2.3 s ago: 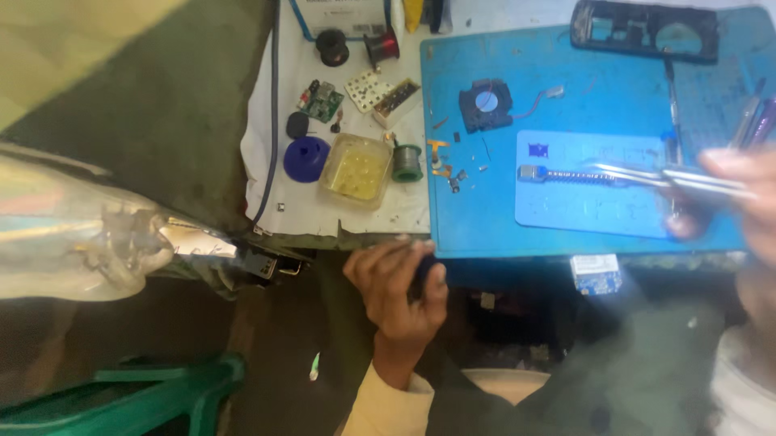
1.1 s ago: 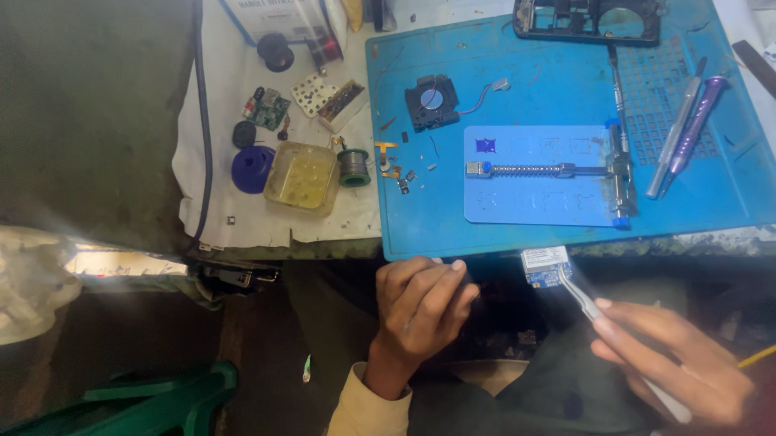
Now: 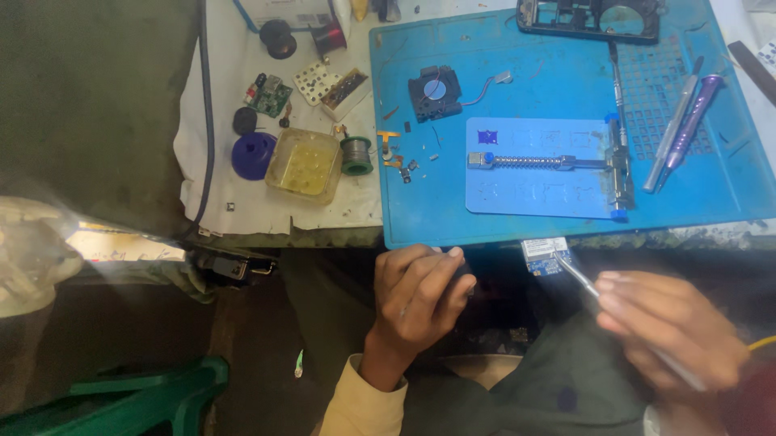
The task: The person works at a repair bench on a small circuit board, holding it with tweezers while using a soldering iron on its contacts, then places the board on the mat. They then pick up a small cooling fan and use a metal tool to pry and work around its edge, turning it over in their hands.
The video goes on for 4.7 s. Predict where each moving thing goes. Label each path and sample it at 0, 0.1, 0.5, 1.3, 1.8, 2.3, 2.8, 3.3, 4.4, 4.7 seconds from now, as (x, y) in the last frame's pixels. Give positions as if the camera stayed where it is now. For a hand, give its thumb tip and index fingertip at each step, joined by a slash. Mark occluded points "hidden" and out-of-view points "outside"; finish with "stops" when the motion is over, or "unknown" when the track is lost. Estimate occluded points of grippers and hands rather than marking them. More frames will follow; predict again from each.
curved metal tweezers: (624, 317) (636, 310) (653, 291) (658, 288) (648, 287) (657, 328) (676, 199) (691, 111) (583, 227) (622, 197)
blue circuit board with white label: (546, 254) (546, 254) (543, 255) (545, 265) (546, 273) (548, 298) (553, 181) (550, 142) (552, 136) (580, 145)
left hand: (470, 271)/(458, 255) (470, 271)/(458, 255) (470, 273)/(457, 257) (471, 280)/(457, 263) (494, 286)/(486, 273) (522, 336)/(540, 345) (480, 384)/(428, 336) (477, 318)/(435, 342) (480, 310)/(458, 309) (480, 309)/(461, 300)
right hand: (606, 313)/(611, 296) (620, 302)/(621, 283) (647, 281)/(635, 275) (662, 287)/(643, 287) (655, 293)/(638, 296) (661, 334)/(644, 329) (668, 192)/(657, 188) (646, 92)/(638, 92) (570, 222)/(579, 202) (618, 210)/(636, 195)

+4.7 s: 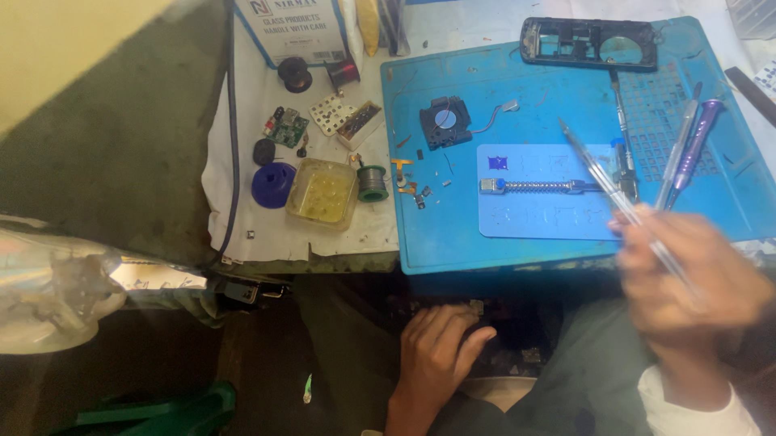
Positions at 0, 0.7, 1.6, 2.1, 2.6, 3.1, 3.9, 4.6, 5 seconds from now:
curved metal tweezers: (630, 216) (738, 95) (701, 56) (671, 73) (742, 158) (655, 293) (646, 282) (635, 291) (630, 285)
blue circuit board with white label: (585, 165) (630, 176) (599, 164) (596, 164) (596, 169) (596, 169) (596, 172) (597, 186) (592, 183)
left hand: (492, 330)/(473, 320) (489, 330)/(470, 304) (488, 327)/(469, 300) (487, 326)/(469, 299) (485, 327)/(467, 301) (483, 330)/(466, 301) (481, 329)/(464, 301) (485, 341)/(471, 313) (488, 247)/(489, 217)
right hand: (628, 229)/(644, 213) (766, 86)/(749, 97) (663, 64)/(650, 73) (668, 70)/(657, 79) (719, 188)/(729, 166) (635, 287)/(653, 267) (627, 275)/(645, 257) (621, 290)/(638, 275) (613, 287)/(626, 271)

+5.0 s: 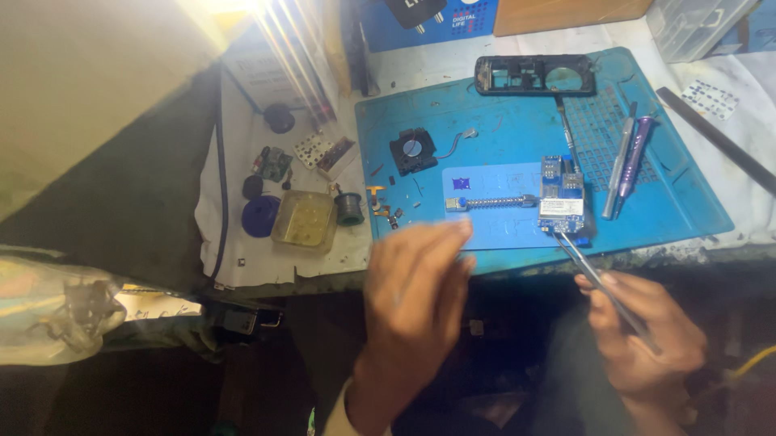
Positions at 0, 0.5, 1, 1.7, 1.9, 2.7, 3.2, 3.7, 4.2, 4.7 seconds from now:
curved metal tweezers: (609, 291) (599, 291) (579, 290) (566, 282) (553, 282) (550, 297) (564, 296) (557, 301) stops
blue circuit board with white label: (561, 196) (562, 198) (552, 209) (538, 212) (532, 212) (531, 226) (536, 226) stops
left hand: (463, 260)/(459, 232) (429, 201)/(424, 187) (411, 220)/(412, 212) (413, 220)/(412, 212) (415, 223)/(411, 213) (446, 208)/(440, 185) (442, 216)/(431, 188) (441, 215)/(427, 188) (446, 222)/(447, 209) (452, 226)/(453, 217)
right hand: (593, 293)/(604, 277) (583, 302)/(591, 275) (575, 300)/(553, 285) (570, 297)/(551, 306) (557, 298)/(536, 307) (558, 315)/(538, 327) (574, 312)/(557, 328) (567, 321)/(546, 333) stops

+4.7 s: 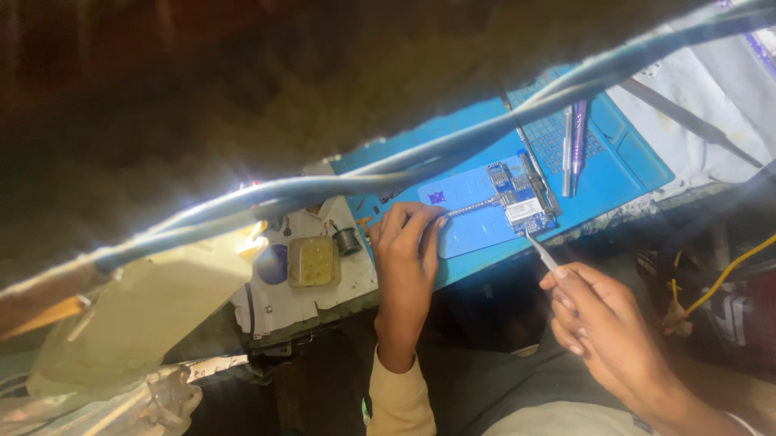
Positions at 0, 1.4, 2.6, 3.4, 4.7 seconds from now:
curved metal tweezers: (550, 264) (549, 263) (619, 135) stops
blue circuit board with white label: (519, 200) (522, 190) hidden hidden (527, 183)
blue circuit board holder with spring clamp: (487, 206) (487, 203) (462, 205) (472, 204) (488, 197)
left hand: (441, 221)/(440, 213) (439, 225)/(445, 206) (448, 216)/(448, 206) (457, 212)/(456, 202) (464, 206)/(457, 202)
right hand: (564, 277)/(547, 290) (567, 275)/(545, 289) (462, 209)/(456, 191) (478, 209)/(470, 188) (561, 180)/(558, 156)

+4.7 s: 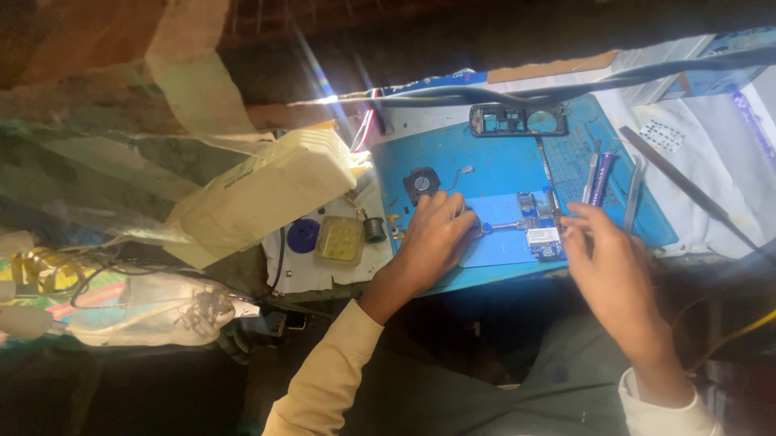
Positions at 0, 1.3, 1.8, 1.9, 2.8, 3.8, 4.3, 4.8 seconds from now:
blue circuit board holder with spring clamp: (503, 228) (497, 229) (494, 230) (496, 230) (498, 229) (490, 227) (481, 228) (498, 209)
left hand: (478, 233)/(472, 228) (476, 239)/(484, 231) (478, 237)/(484, 229) (478, 237)/(484, 229) (480, 236)/(483, 227) (460, 238)/(460, 224) (463, 234)/(448, 222) (420, 206)/(412, 168)
right hand: (572, 230)/(574, 207) (501, 241)/(496, 227) (499, 235)/(503, 224) (498, 237)/(503, 224) (497, 234)/(497, 226) (485, 235)/(479, 223) (479, 232)/(484, 226) (632, 232)/(640, 221)

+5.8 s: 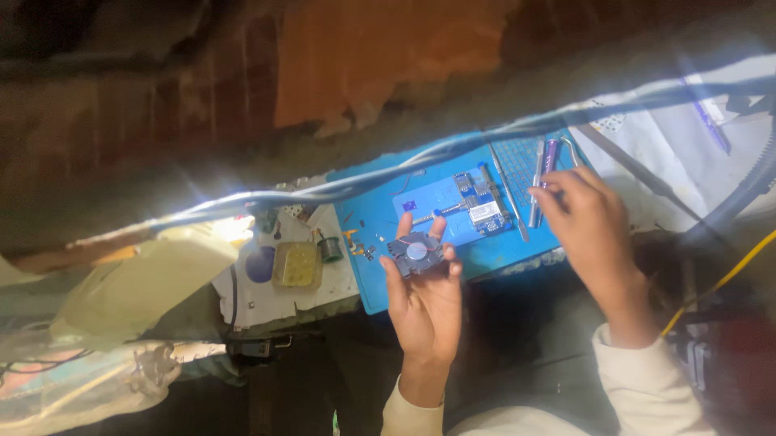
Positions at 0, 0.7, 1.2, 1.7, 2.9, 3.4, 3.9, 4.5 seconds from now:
small black cooling fan: (416, 253) (439, 274) (467, 277) (482, 291) (469, 303) (465, 297) (460, 286) (482, 294)
silver scalpel tool: (536, 182) (551, 283) (499, 329) (511, 330) (534, 361) (526, 373) (535, 356) (528, 338)
left hand: (381, 258)/(404, 217) (401, 268)/(427, 248) (430, 266)/(466, 224) (467, 291)/(486, 250) (428, 312)/(458, 246) (417, 298)/(462, 258) (414, 286)/(449, 252) (497, 317)/(468, 272)
right hand: (540, 193)/(550, 179) (573, 267)/(577, 255) (552, 343)/(553, 307) (548, 348)/(538, 309) (554, 353)/(546, 325) (589, 363)/(546, 318) (564, 340)/(537, 310) (512, 331)/(524, 308)

